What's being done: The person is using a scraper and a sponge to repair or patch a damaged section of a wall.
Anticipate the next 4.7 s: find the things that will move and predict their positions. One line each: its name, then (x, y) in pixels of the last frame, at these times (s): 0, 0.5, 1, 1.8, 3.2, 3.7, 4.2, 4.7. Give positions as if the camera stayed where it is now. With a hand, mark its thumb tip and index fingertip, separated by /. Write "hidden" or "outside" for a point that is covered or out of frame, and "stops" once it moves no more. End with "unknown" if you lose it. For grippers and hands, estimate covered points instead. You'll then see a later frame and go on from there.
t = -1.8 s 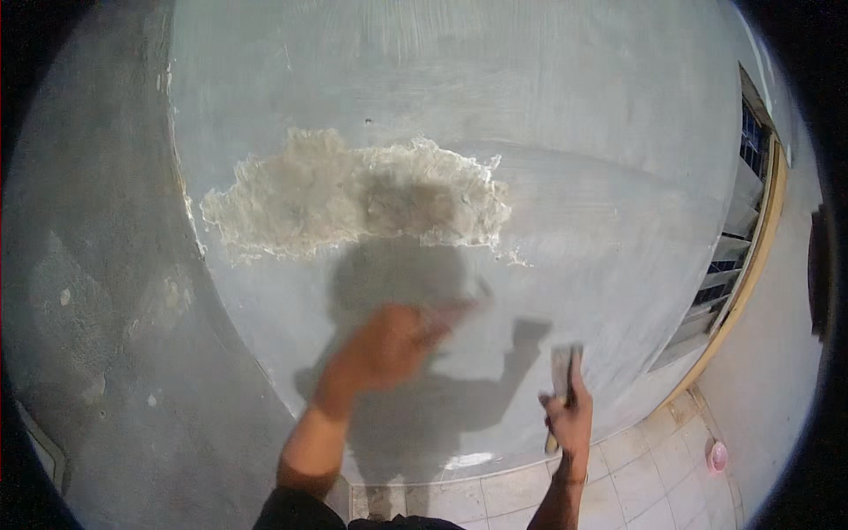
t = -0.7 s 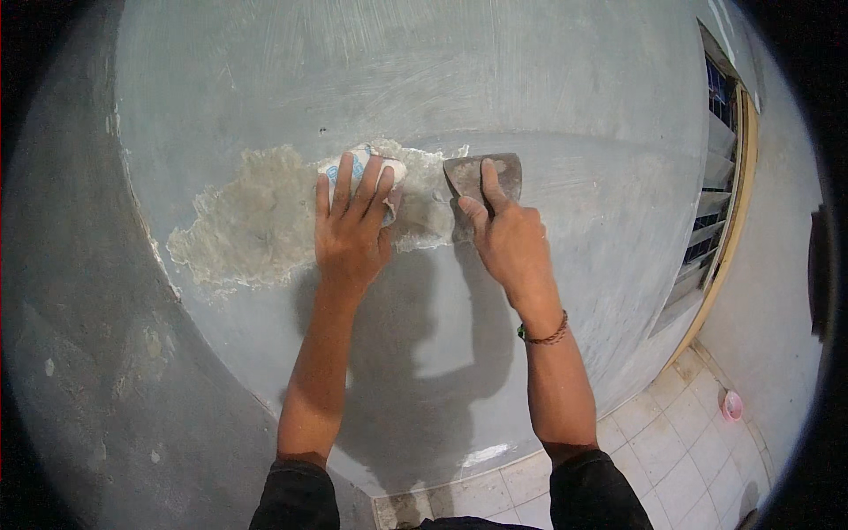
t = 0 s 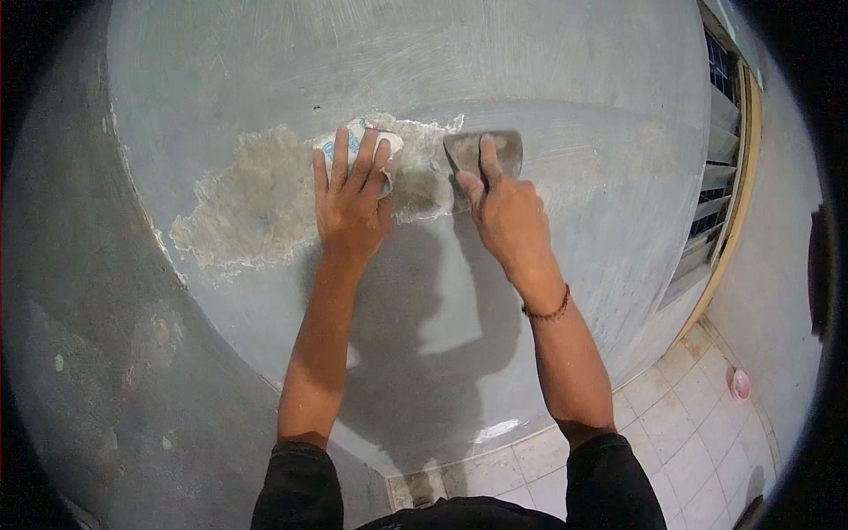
metal scraper with wooden handle: (484, 166) (484, 171) (467, 151) (462, 160) (445, 159) (444, 153) (448, 145) (462, 161)
left hand: (378, 185)/(387, 147) (382, 182)/(388, 146) (385, 181)/(386, 146) (385, 185)/(384, 157) (376, 186)/(376, 165) (371, 188)/(372, 169) stops
right hand: (464, 176)/(490, 142) (460, 183)/(488, 158) (445, 168)/(474, 138) (439, 176)/(471, 149) (422, 166)/(456, 134) (419, 168)/(453, 140) (425, 159)/(459, 130) (440, 162)/(471, 134)

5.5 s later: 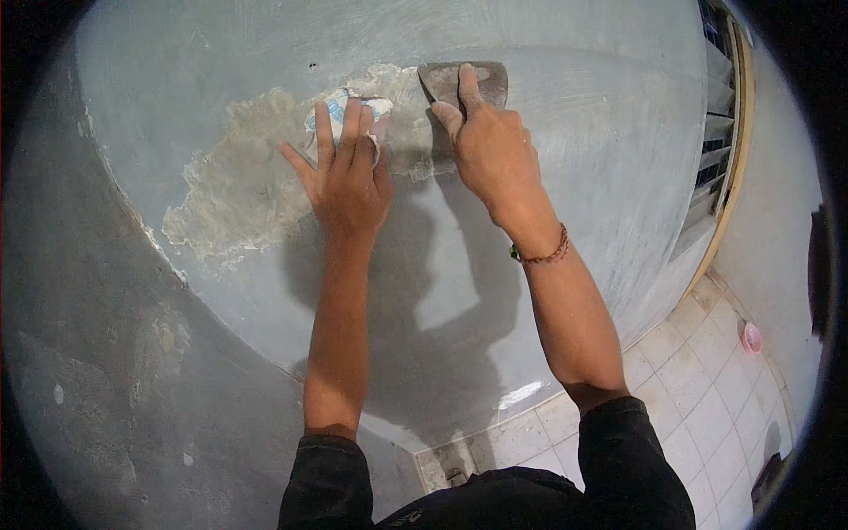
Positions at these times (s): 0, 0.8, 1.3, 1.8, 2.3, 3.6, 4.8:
metal scraper with wooden handle: (465, 95) (472, 97) (475, 99) (476, 101) (476, 97) (465, 96) (622, 344)
white-blue and brown sanding pad (sponge): (348, 122) (352, 116) (347, 113) (347, 114) (346, 111) (342, 117) (487, 99)
left hand: (376, 138)/(371, 119) (382, 134)/(378, 120) (377, 134)/(371, 119) (378, 134)/(372, 121) (377, 131)/(368, 107) (375, 135)/(371, 116) (475, 141)/(469, 114)
right hand: (441, 107)/(472, 80) (452, 114)/(479, 83) (450, 110)/(478, 79) (447, 109)/(472, 71) (452, 114)/(471, 88) (446, 101)/(471, 75) (611, 339)/(618, 325)

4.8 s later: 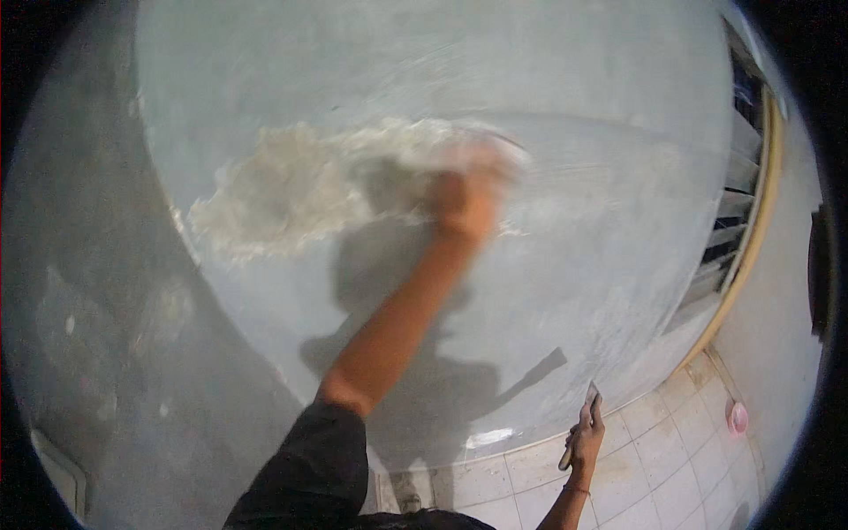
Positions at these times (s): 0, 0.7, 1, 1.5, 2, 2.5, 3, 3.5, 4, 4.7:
metal scraper with wooden handle: (587, 411) (486, 498) (465, 515) outside outside outside outside outside (394, 497) (336, 481)
white-blue and brown sanding pad (sponge): (493, 156) (426, 500) (435, 518) outside outside outside outside outside (600, 505) (548, 150)
left hand: (474, 195)/(473, 169) (433, 497)/(437, 497) (434, 504)/(442, 510) outside outside outside outside outside (408, 527)/(390, 501) (367, 501)/(355, 489)
right hand: (576, 404)/(588, 391) (482, 507)/(478, 506) (462, 526)/(460, 524) outside outside outside outside outside (608, 495)/(600, 492) (514, 163)/(541, 137)

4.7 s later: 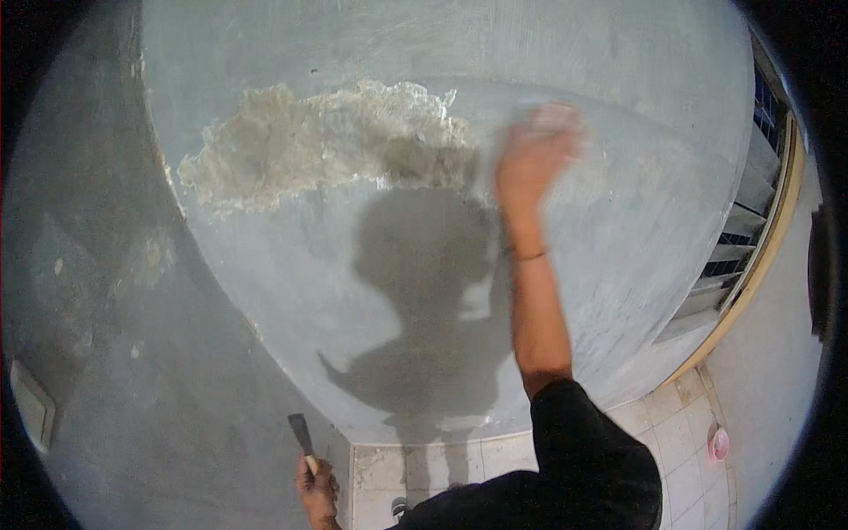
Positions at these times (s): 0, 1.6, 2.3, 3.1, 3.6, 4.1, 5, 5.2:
metal scraper with wooden handle: (303, 441) (323, 367) (300, 381) (323, 386) (321, 397) (320, 400) (276, 384) (263, 344)
white-blue and brown sanding pad (sponge): (543, 126) (268, 91) (231, 171) (242, 153) (228, 177) (194, 148) (345, 375) (386, 398)
left hand: (330, 466)/(320, 452) (326, 408)/(314, 382) (314, 417)/(302, 395) (328, 412)/(321, 387) (328, 423)/(319, 396) (325, 426)/(318, 403) (292, 409)/(274, 384) (270, 375)/(253, 350)
right hand: (506, 136)/(537, 111) (266, 156)/(244, 131) (228, 173)/(210, 146) (228, 157)/(220, 132) (220, 188)/(212, 162) (198, 181)/(184, 160) (345, 388)/(339, 372) (387, 405)/(381, 401)

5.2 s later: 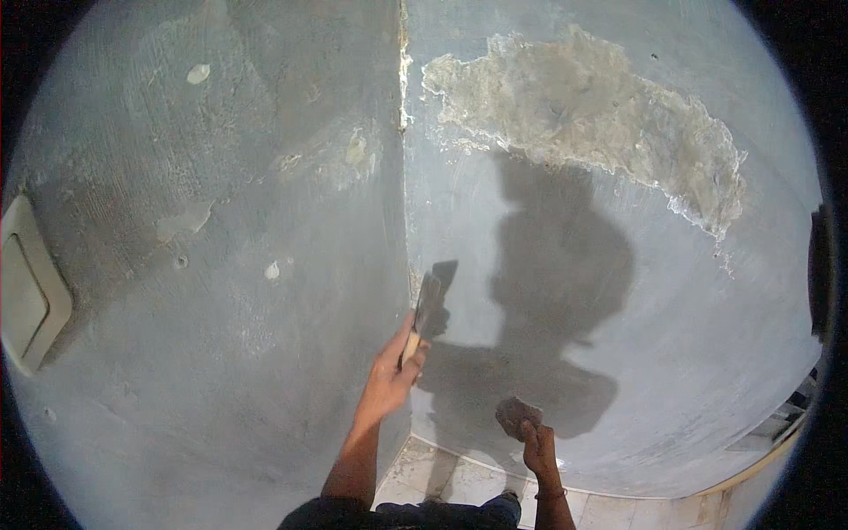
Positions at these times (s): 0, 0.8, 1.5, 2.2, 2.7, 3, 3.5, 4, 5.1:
metal scraper with wooden handle: (425, 314) (404, 166) (388, 198) (437, 211) (450, 159) (452, 164) (447, 153) (449, 155) (462, 148)
white-blue and brown sanding pad (sponge): (518, 417) (516, 431) (511, 439) (504, 440) (511, 422) (516, 427) (514, 418) (516, 422) (508, 418)
left hand: (420, 353)/(407, 316) (408, 193)/(394, 194) (404, 235)/(395, 240) (438, 251)/(430, 208) (456, 207)/(448, 168) (457, 192)/(446, 153) (454, 182)/(442, 144) (446, 200)/(445, 143) (455, 202)/(456, 137)
right hand: (518, 426)/(509, 418) (527, 428)/(515, 426) (522, 435)/(510, 433) (519, 437)/(508, 437) (519, 420)/(509, 422) (527, 421)/(514, 424) (523, 414)/(512, 417) stops

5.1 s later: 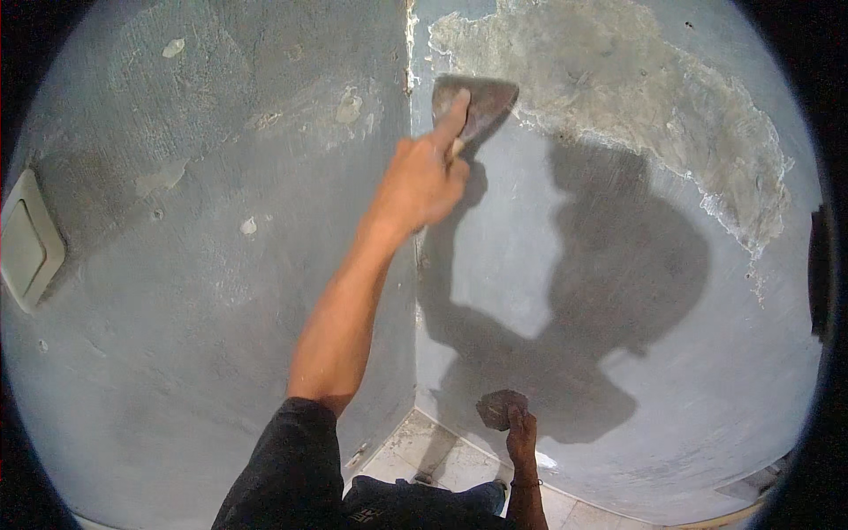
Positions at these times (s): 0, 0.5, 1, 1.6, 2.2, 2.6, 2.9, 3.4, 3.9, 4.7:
metal scraper with wooden handle: (470, 113) (465, 102) (463, 100) (474, 112) (469, 91) (461, 110) (448, 94) (461, 85) (465, 88) (471, 97)
white-blue and brown sanding pad (sponge): (501, 409) (497, 411) (487, 408) (493, 408) (512, 370) (501, 41) (466, 18) (463, 14) (461, 12) hidden
left hand: (458, 170)/(465, 100) (451, 164)/(462, 96) (441, 161)/(464, 93) (447, 158)/(466, 90) (445, 145)/(461, 76) (448, 159)/(469, 96) (435, 158)/(453, 89) (442, 148)/(458, 83) (445, 147)/(463, 80) (454, 148)/(464, 82)
right hand: (513, 408)/(503, 408) (506, 409)/(497, 409) (499, 406)/(491, 407) (503, 407)/(494, 403) (516, 384)/(510, 373) (502, 73)/(476, 38) (467, 56)/(453, 50) (483, 35)/(451, 24) (487, 31)/(450, 17) unknown

